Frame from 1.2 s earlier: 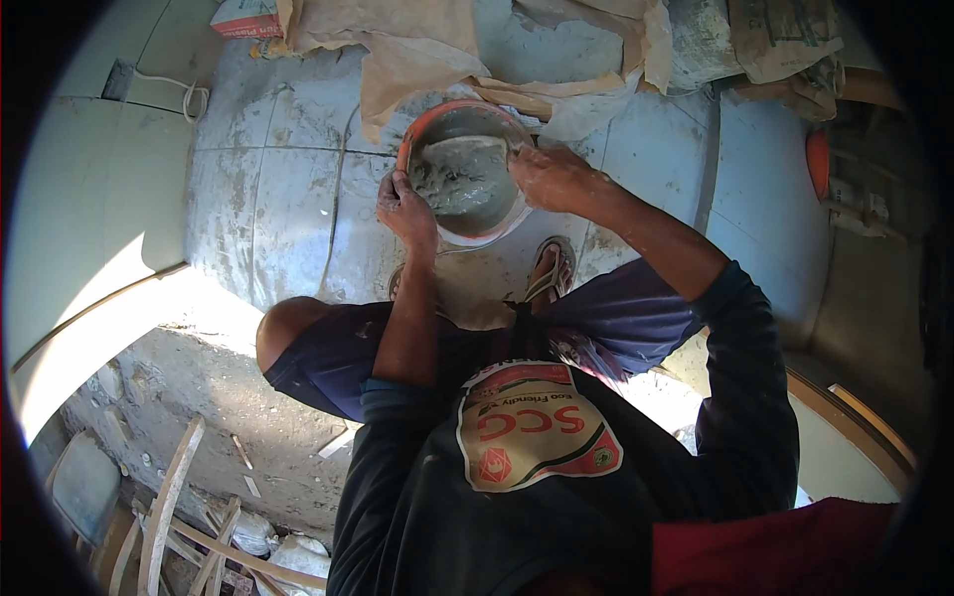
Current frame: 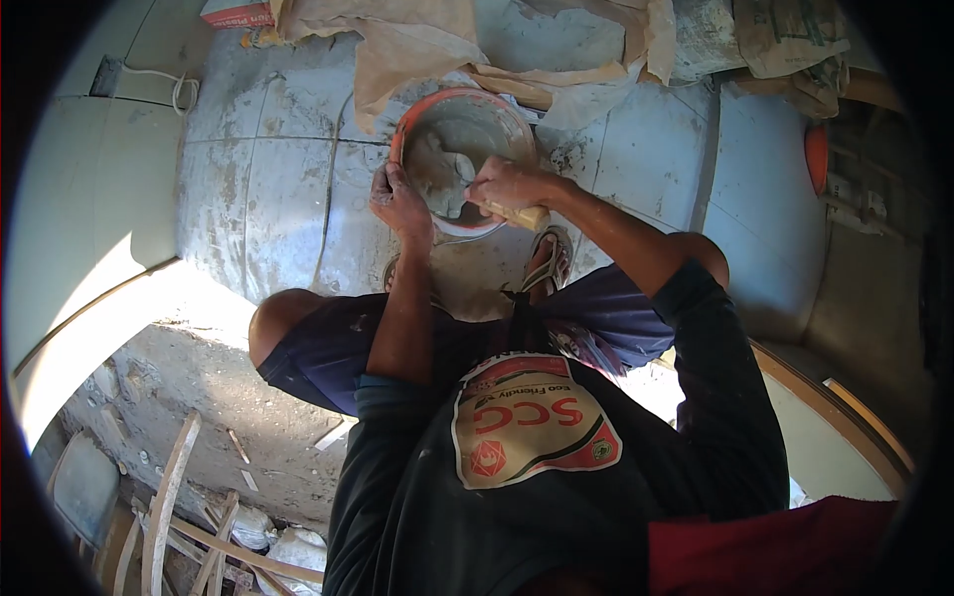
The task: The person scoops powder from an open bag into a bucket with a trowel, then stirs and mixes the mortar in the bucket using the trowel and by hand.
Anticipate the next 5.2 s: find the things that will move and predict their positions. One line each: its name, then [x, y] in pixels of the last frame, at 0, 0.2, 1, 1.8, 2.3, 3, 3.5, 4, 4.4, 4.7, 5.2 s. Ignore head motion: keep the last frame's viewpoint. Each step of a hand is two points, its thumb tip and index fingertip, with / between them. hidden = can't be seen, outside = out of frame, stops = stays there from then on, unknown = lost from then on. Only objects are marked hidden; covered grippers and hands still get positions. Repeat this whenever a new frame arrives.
wooden-handled trowel: [474, 186] [501, 131] [499, 136] [480, 152] [479, 132] [476, 140] [489, 142] [490, 136] stops
left hand: [391, 165]/[407, 167] [391, 166]/[405, 168] [390, 163]/[406, 161] [384, 164]/[399, 161] [509, 282]/[512, 250] [473, 452]/[478, 427] [578, 333]/[584, 310] [563, 349]/[562, 322] [557, 359]/[557, 336] [541, 352]/[549, 323] [554, 365]/[563, 338]
right hand: [472, 197]/[486, 209] [522, 156]/[531, 153] [515, 170]/[524, 161] [490, 190]/[487, 178] [505, 148]/[493, 146] [498, 170]/[493, 165] [500, 173]/[506, 168] [496, 172]/[496, 167] [504, 174]/[501, 169] [506, 175]/[501, 169] [512, 176]/[506, 168]

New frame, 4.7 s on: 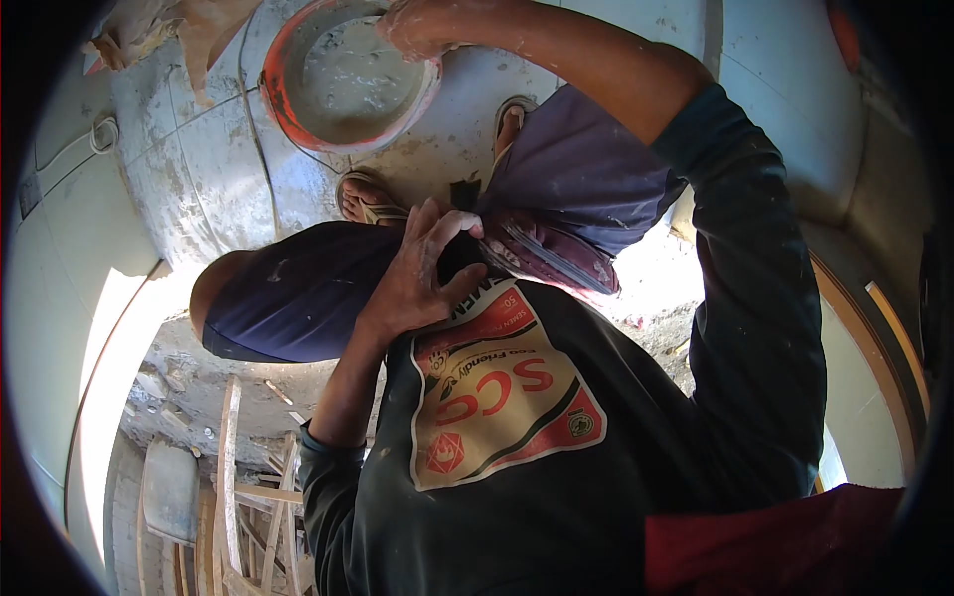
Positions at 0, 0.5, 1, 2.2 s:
wooden-handled trowel: [374, 22] [378, 21] [380, 23] [339, 19]
left hand: [473, 270]/[473, 233] [477, 293]/[481, 256] [468, 260]/[473, 215] [275, 111]/[247, 105]
right hand: [413, 59]/[404, 54] [419, 57]/[410, 51] [421, 53]/[411, 46] [382, 38]/[374, 35]

